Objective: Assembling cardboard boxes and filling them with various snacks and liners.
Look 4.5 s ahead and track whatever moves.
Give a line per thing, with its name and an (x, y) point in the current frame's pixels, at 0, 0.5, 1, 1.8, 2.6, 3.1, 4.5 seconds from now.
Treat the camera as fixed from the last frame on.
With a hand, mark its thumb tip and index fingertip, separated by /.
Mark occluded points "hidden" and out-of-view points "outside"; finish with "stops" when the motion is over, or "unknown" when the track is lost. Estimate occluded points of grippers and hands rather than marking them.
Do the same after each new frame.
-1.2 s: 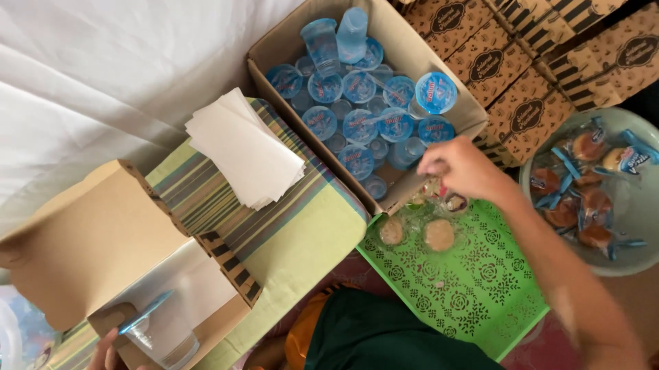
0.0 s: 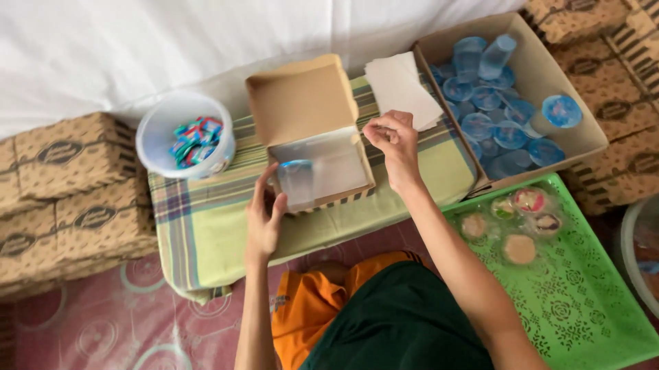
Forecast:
pale round cake in clear plastic wrapper: (519, 249) (519, 249) (519, 249) (523, 246) (505, 262) (509, 264) (339, 157)
thin clear drinking straw: (357, 136) (323, 154) hidden hidden hidden hidden hidden
right hand: (362, 126)/(367, 127) (328, 146)/(332, 141) (445, 151)/(445, 148) (530, 258)/(551, 243) (487, 267)/(503, 258) (485, 264)/(503, 237) (340, 165)/(340, 121)

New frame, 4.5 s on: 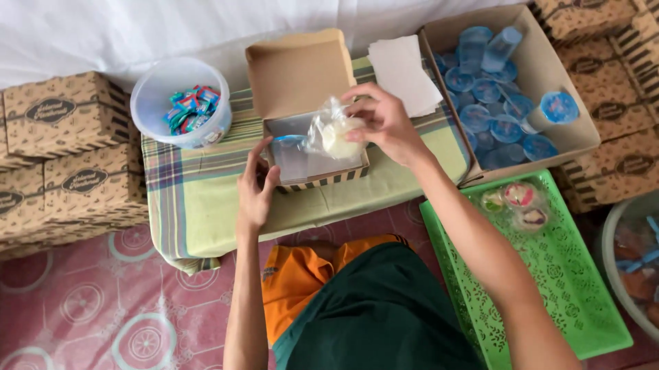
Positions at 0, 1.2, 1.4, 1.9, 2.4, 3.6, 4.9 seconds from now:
pale round cake in clear plastic wrapper: (341, 137) (333, 156) (331, 154) (325, 151) (317, 148) (330, 153) (328, 160)
left hand: (278, 168)/(271, 141) (307, 154)/(303, 154) (297, 149)/(295, 149) (314, 128)/(313, 126) (290, 127)/(286, 125) (328, 153)/(310, 143) (310, 151)/(304, 156)
right hand: (342, 142)/(345, 98) (357, 137)/(345, 133) (359, 131)/(347, 122) (330, 149)/(330, 115) (358, 125)/(356, 127) (356, 120)/(356, 128) (349, 145)/(339, 132)

